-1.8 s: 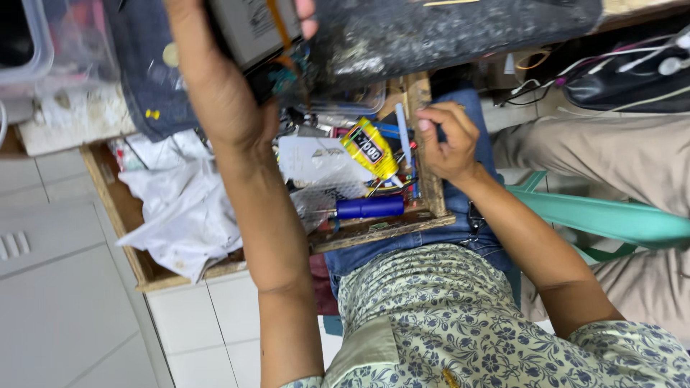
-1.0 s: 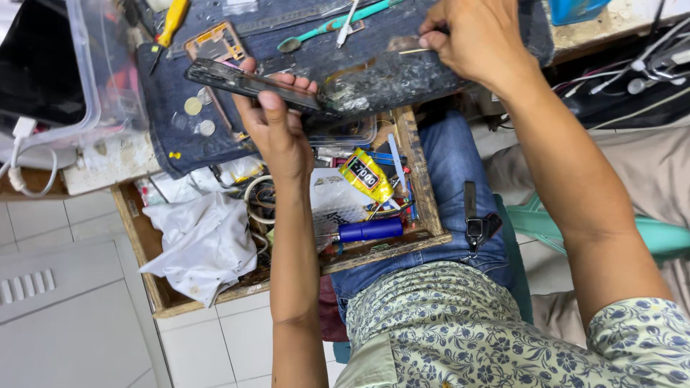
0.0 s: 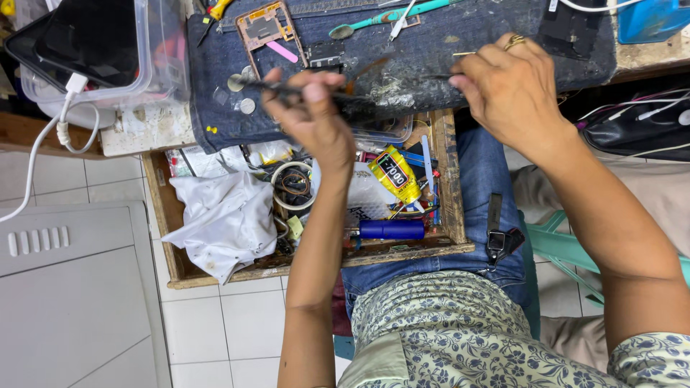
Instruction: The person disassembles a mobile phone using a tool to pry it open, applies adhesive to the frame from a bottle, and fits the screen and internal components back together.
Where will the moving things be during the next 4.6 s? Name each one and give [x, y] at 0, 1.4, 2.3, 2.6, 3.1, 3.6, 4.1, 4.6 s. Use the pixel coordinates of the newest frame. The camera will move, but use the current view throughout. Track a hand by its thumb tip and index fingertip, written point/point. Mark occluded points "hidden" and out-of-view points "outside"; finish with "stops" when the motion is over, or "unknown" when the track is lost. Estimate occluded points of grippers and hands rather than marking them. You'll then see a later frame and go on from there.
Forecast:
opened black smartphone: [307, 95] [355, 55] [365, 61] [365, 64] [365, 64] [368, 64] [390, 59] [419, 55]
thin flat pry blade: [437, 77] [416, 73] [420, 69] [416, 67] [412, 65] [414, 65] [422, 68] [430, 71]
left hand: [312, 85]/[276, 69] [390, 48]/[321, 42] [395, 46]/[319, 37] [395, 44]/[330, 41] [393, 47]/[313, 42] [395, 46]/[315, 41] [362, 61]/[400, 51] [437, 77]/[385, 31]
right hand: [452, 81]/[463, 75] [422, 78]/[429, 76] [426, 74]/[429, 68] [423, 72]/[427, 72] [422, 72]/[425, 72] [425, 75]/[425, 70] [438, 92]/[441, 84] [446, 76]/[446, 71]

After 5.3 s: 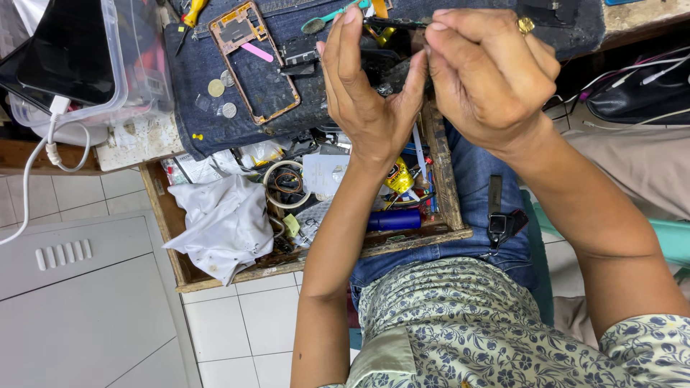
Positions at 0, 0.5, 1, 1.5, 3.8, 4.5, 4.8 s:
opened black smartphone: [390, 38] [386, 50] [382, 65] [381, 77] [384, 30] [382, 30] [381, 37]
thin flat pry blade: [420, 34] [416, 47] [407, 58] [410, 72] hidden [399, 13] [395, 21]
left hand: [420, 48]/[352, 19] [416, 52]/[350, 29] [425, 53]/[349, 40] [410, 76]/[366, 38] [404, 20]/[395, 11] [405, 34]/[387, 14] [403, 45]/[391, 23]
right hand: [446, 37]/[439, 32] [436, 45]/[431, 36] [425, 56]/[423, 42] [435, 60]/[429, 58] [448, 21]/[434, 8] [428, 27]/[432, 16] [419, 26]/[429, 14]

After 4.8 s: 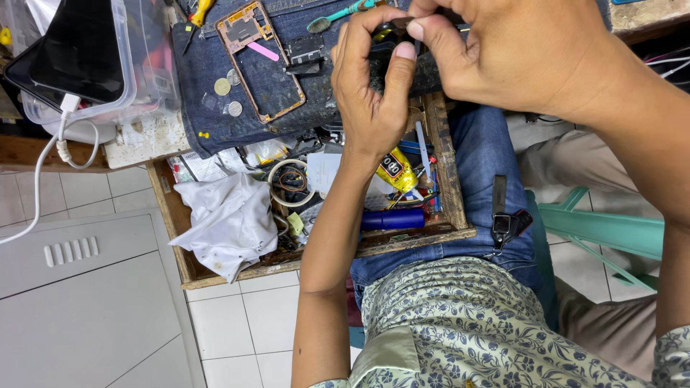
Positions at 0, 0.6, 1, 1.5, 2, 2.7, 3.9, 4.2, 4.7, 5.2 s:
opened black smartphone: [388, 39] [387, 27] [383, 31] [383, 31] [381, 35] [375, 41] [373, 48] [371, 41] [341, 38] [358, 56]
thin flat pry blade: [402, 23] [435, 26] [419, 29] [418, 32] [417, 35] [403, 28] [403, 35] [401, 29] [446, 51] [429, 38]
left hand: [410, 46]/[398, 24] [389, 26]/[371, 13] [390, 33]/[372, 22] [392, 35]/[374, 24] [392, 36]/[375, 26] [398, 38]/[373, 27] [394, 48]/[373, 39] [393, 43]/[369, 27] [344, 46]/[323, 30] [312, 49]/[308, 28]
right hand: [426, 28]/[436, 15] [467, 28]/[458, 21] [446, 24]/[446, 20] [446, 26]/[439, 18] [440, 37]/[440, 20] [447, 33]/[442, 29] [430, 41]/[437, 34] [430, 31]/[434, 25] [445, 48]/[448, 49] [432, 47]/[437, 38]

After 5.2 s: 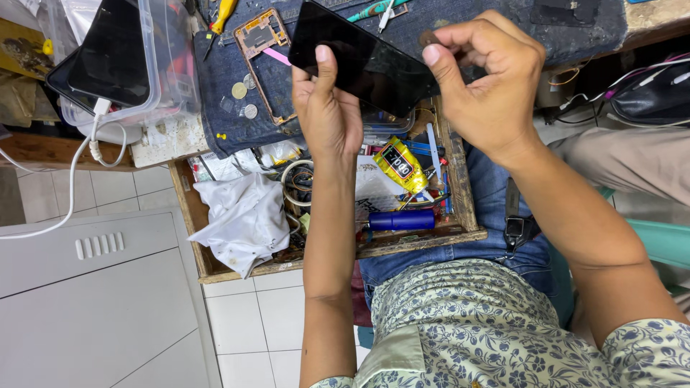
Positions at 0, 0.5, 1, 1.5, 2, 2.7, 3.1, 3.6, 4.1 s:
opened black smartphone: [364, 59] [376, 69] [413, 48] [406, 57] stops
thin flat pry blade: [431, 41] [414, 46] [428, 61] [446, 43] [421, 42] [413, 46] [411, 46] [410, 56] [413, 49]
left hand: [321, 53]/[318, 34] [352, 64]/[342, 44] [394, 61]/outside [408, 66]/[394, 41] [405, 65]/[391, 45] [405, 66]/[394, 44] [403, 63]/[394, 42] [403, 67]/[392, 50] [402, 68]/[393, 52]
right hand: [434, 49]/[440, 41] [421, 53]/[422, 42] [434, 68]/[430, 55] [458, 45]/[457, 41] [446, 46]/[441, 45] [446, 46]/[444, 48] [447, 48]/[440, 48] [429, 53]/[433, 44] [427, 50]/[431, 42]

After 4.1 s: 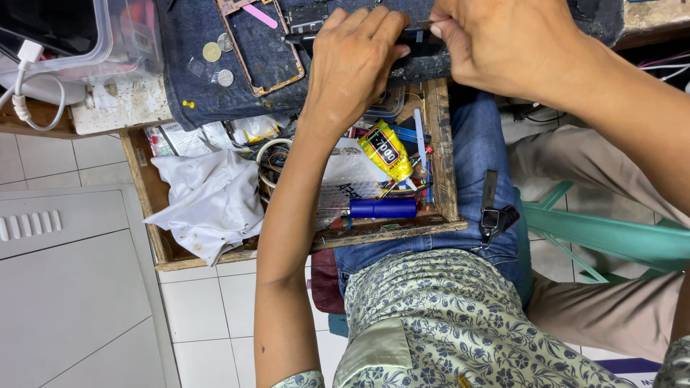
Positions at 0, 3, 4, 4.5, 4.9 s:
opened black smartphone: [410, 37] hidden hidden [388, 139] [383, 150]
thin flat pry blade: [423, 26] hidden hidden [502, 21] [502, 21]
bubble wrap pouch marked A750: [336, 199] [342, 149] [346, 196] [312, 211] [312, 211]
right hand: [439, 28]/[444, 20] [368, 115]/[361, 106] [381, 188]/[374, 166] [404, 165]/[424, 151] [405, 178]/[415, 172]

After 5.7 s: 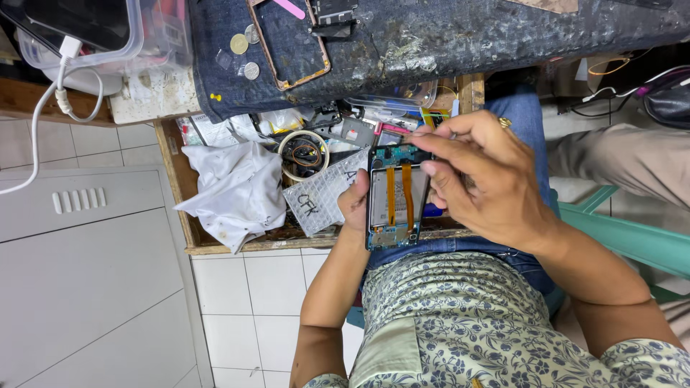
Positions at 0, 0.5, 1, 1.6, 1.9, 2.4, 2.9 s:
opened black smartphone: [397, 196] [399, 199] [405, 202] [406, 205] [409, 208] [424, 155] [378, 152]
left hand: [356, 177]/[419, 144] [366, 168]/[420, 136] [410, 188]/[421, 139] [414, 189]/[416, 140] [418, 201]/[411, 130] [312, 189]/[327, 139] [335, 160]/[426, 147]
right hand: [430, 164]/[420, 140] [419, 165]/[416, 144] [418, 173]/[412, 158] [417, 173]/[416, 157] [425, 179]/[421, 154] [487, 183]/[496, 170] [410, 212]/[400, 207]

